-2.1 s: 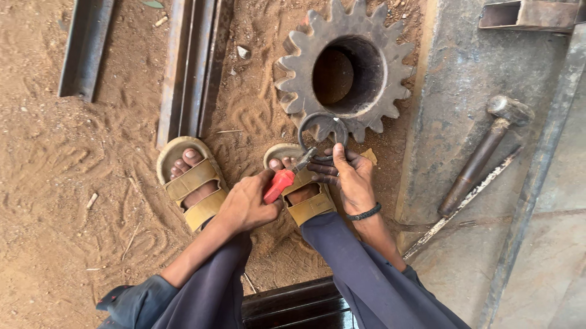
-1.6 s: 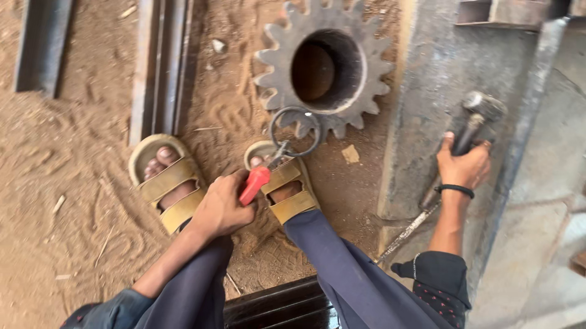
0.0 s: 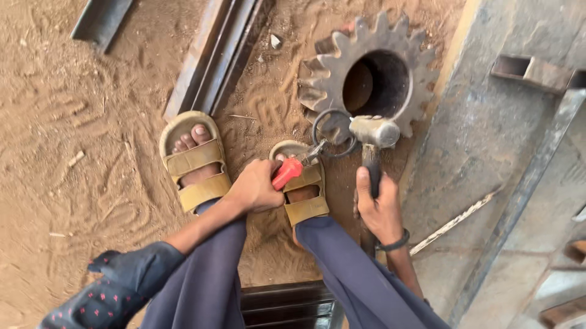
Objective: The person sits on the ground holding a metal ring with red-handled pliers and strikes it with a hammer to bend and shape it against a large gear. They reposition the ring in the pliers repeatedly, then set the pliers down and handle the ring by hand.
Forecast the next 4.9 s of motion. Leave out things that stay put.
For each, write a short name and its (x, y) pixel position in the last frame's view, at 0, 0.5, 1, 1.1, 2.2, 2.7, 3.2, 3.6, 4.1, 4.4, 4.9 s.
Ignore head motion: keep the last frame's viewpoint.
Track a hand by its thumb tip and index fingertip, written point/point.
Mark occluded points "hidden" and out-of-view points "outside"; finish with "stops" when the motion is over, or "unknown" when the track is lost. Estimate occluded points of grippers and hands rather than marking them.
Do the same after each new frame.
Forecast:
red-handled pliers: (291, 168) (296, 166) (302, 164) (303, 163) (298, 167) (296, 168) (298, 167) (297, 168) (305, 169) (304, 167) (291, 173)
hammer with wooden handle: (371, 169) (386, 173) (395, 169) (368, 175) (454, 234) (555, 280) (542, 282) (390, 178) (370, 171) (439, 173) (465, 207)
left hand: (277, 188)/(276, 179) (279, 188)/(278, 178) (293, 187)/(286, 174) (295, 187)/(288, 169) (298, 191)/(283, 175) (302, 194)/(281, 175) (286, 191)/(282, 176) (294, 189)/(282, 172) (297, 189)/(283, 169) (294, 189)/(282, 169) (285, 202)/(291, 186)
right hand: (360, 171)/(359, 188) (376, 191)/(370, 191) (383, 176)/(380, 185) (366, 188)/(364, 202) (438, 178)/(413, 186) outside outside/(578, 242) (382, 192)/(376, 210) (384, 166)/(375, 190) (450, 180)/(428, 200) (481, 188)/(453, 203)

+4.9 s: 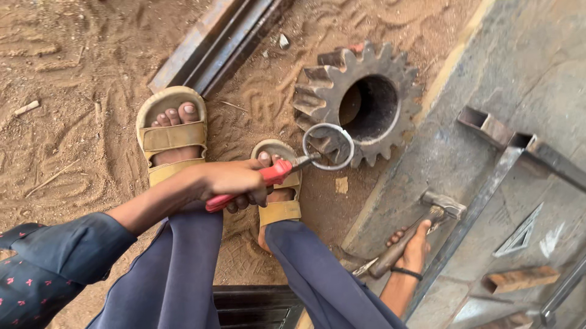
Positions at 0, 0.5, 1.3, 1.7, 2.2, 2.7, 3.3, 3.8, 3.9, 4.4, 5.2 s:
red-handled pliers: (275, 173) (275, 179) (284, 174) (276, 167) (276, 163) (275, 169) (249, 160) (250, 169) (250, 168) (251, 165) (259, 164)
metal ring: (328, 146) (343, 146) (338, 139) (322, 137) (323, 137) (323, 146) (325, 164) (315, 181) (314, 182) (315, 179) (306, 172)
hammer with wooden handle: (417, 233) (422, 223) (416, 199) stops
left hand: (264, 200)/(271, 185) (251, 194)/(264, 200) (273, 197)/(277, 202) (269, 192)/(259, 174) (262, 180)/(266, 155) (266, 189)/(261, 175) (220, 183)/(241, 150) (212, 183)/(234, 169) (213, 179)/(231, 170) (213, 177)/(228, 169) (234, 190)/(251, 162)
right hand: (430, 218)/(405, 228) (448, 210)/(417, 209) (350, 202)/(342, 212) (330, 176)/(318, 186) (322, 159)/(310, 169) (338, 162)/(325, 169) (346, 173)/(339, 177) (336, 177)/(333, 175) (334, 177)/(332, 173) (334, 176)/(330, 175) (327, 180)/(318, 184)

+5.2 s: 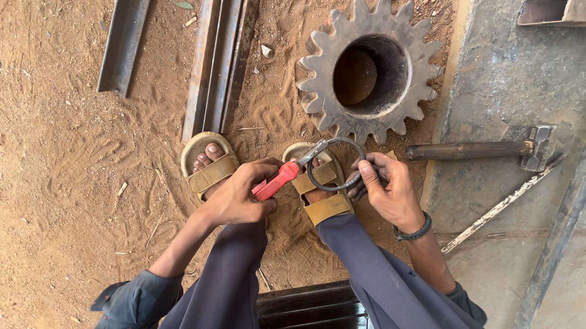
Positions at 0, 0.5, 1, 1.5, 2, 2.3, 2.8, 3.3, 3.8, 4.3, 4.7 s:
red-handled pliers: (287, 173) (285, 173) (286, 173) (269, 181) (263, 193) (265, 201) (273, 197) (275, 200) (280, 199) stops
metal ring: (336, 164) (335, 164) (332, 159) (322, 156) (317, 164) (318, 165) (324, 165) (332, 157) (334, 160) stops
left hand: (271, 204)/(280, 172) (268, 203)/(279, 171) (283, 205)/(284, 161) (273, 217)/(274, 183) (272, 227)/(276, 198) (268, 235)/(279, 208) (269, 235)/(289, 191) (263, 239)/(275, 195) (268, 236)/(294, 196) stops
right hand: (361, 164)/(355, 170) (360, 163)/(353, 170) (356, 153)/(350, 160) (347, 145)/(346, 157) (344, 150)/(342, 158) (343, 148)/(340, 154) (350, 150)/(348, 158) (356, 137)/(353, 147) (354, 142)/(353, 150) stops

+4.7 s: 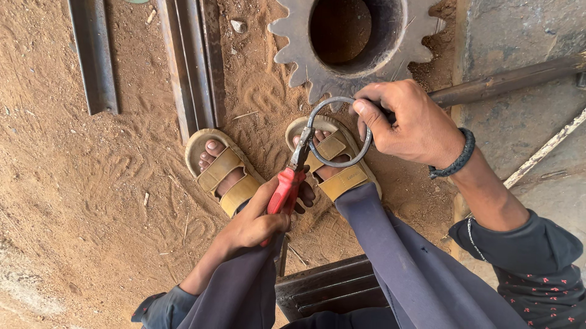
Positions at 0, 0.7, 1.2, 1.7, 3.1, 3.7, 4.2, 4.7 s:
red-handled pliers: (288, 180) (285, 183) (283, 182) (273, 165) (293, 110) (298, 111) (301, 112) (299, 116)
metal ring: (339, 132) (337, 133) (333, 133) (310, 103) (343, 55) (350, 56) (353, 59) (349, 62)
left hand: (285, 225)/(306, 173) (297, 210)/(300, 181) (299, 205)/(290, 193) (292, 195)/(288, 179) (302, 130)/(272, 105) (287, 131)/(272, 104) (287, 122)/(275, 107) (293, 128)/(279, 112)
right hand: (355, 107)/(356, 114) (352, 109)/(352, 115) (350, 110)/(350, 114) (367, 106)/(368, 119) (346, 152)/(340, 145) (348, 151)/(342, 145) (313, 175)/(306, 131) (285, 152)/(272, 121)

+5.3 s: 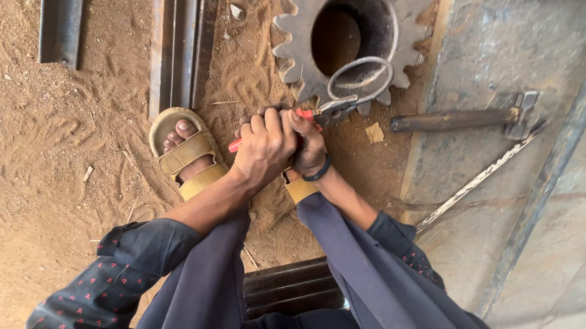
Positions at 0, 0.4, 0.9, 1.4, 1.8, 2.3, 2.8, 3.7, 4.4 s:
red-handled pliers: (302, 121) (306, 122) (306, 107) (262, 111) (273, 121) (273, 124) (268, 127) (269, 128) (259, 107)
metal ring: (360, 80) (362, 81) (362, 75) (304, 57) (315, 64) (320, 73) (330, 73) (324, 76) (339, 61)
left hand: (282, 126)/(276, 120) (284, 126)/(277, 115) (286, 124)/(283, 106) (268, 145)/(269, 133) (274, 159)/(279, 139) (272, 160)/(279, 136) (262, 164)/(269, 135) (261, 162)/(272, 131) (258, 142)/(264, 124)
right hand: (298, 112)/(271, 112) (305, 113)/(277, 107) (305, 98)/(282, 106) (298, 146)/(292, 140) (334, 67)/(342, 75) (336, 71)/(339, 78) (345, 72)/(346, 79) (341, 76)/(341, 83) (353, 69)/(351, 74)

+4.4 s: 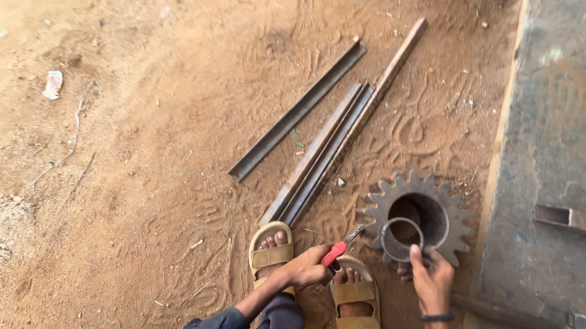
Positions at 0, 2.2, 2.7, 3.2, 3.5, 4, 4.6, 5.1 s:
red-handled pliers: (336, 250) (315, 250) (320, 258) (326, 264) (327, 265) (334, 266) (326, 267) (322, 269)
metal ring: (402, 239) hidden hidden (384, 255) (378, 257) (369, 253) (391, 270) (419, 274)
left hand: (327, 276)/(335, 264) (323, 256)/(326, 242) (323, 278)/(333, 266) (322, 291)/(318, 263) (321, 293)/(324, 262) (328, 293)/(336, 270) (320, 295)/(327, 265) (310, 299)/(317, 267)

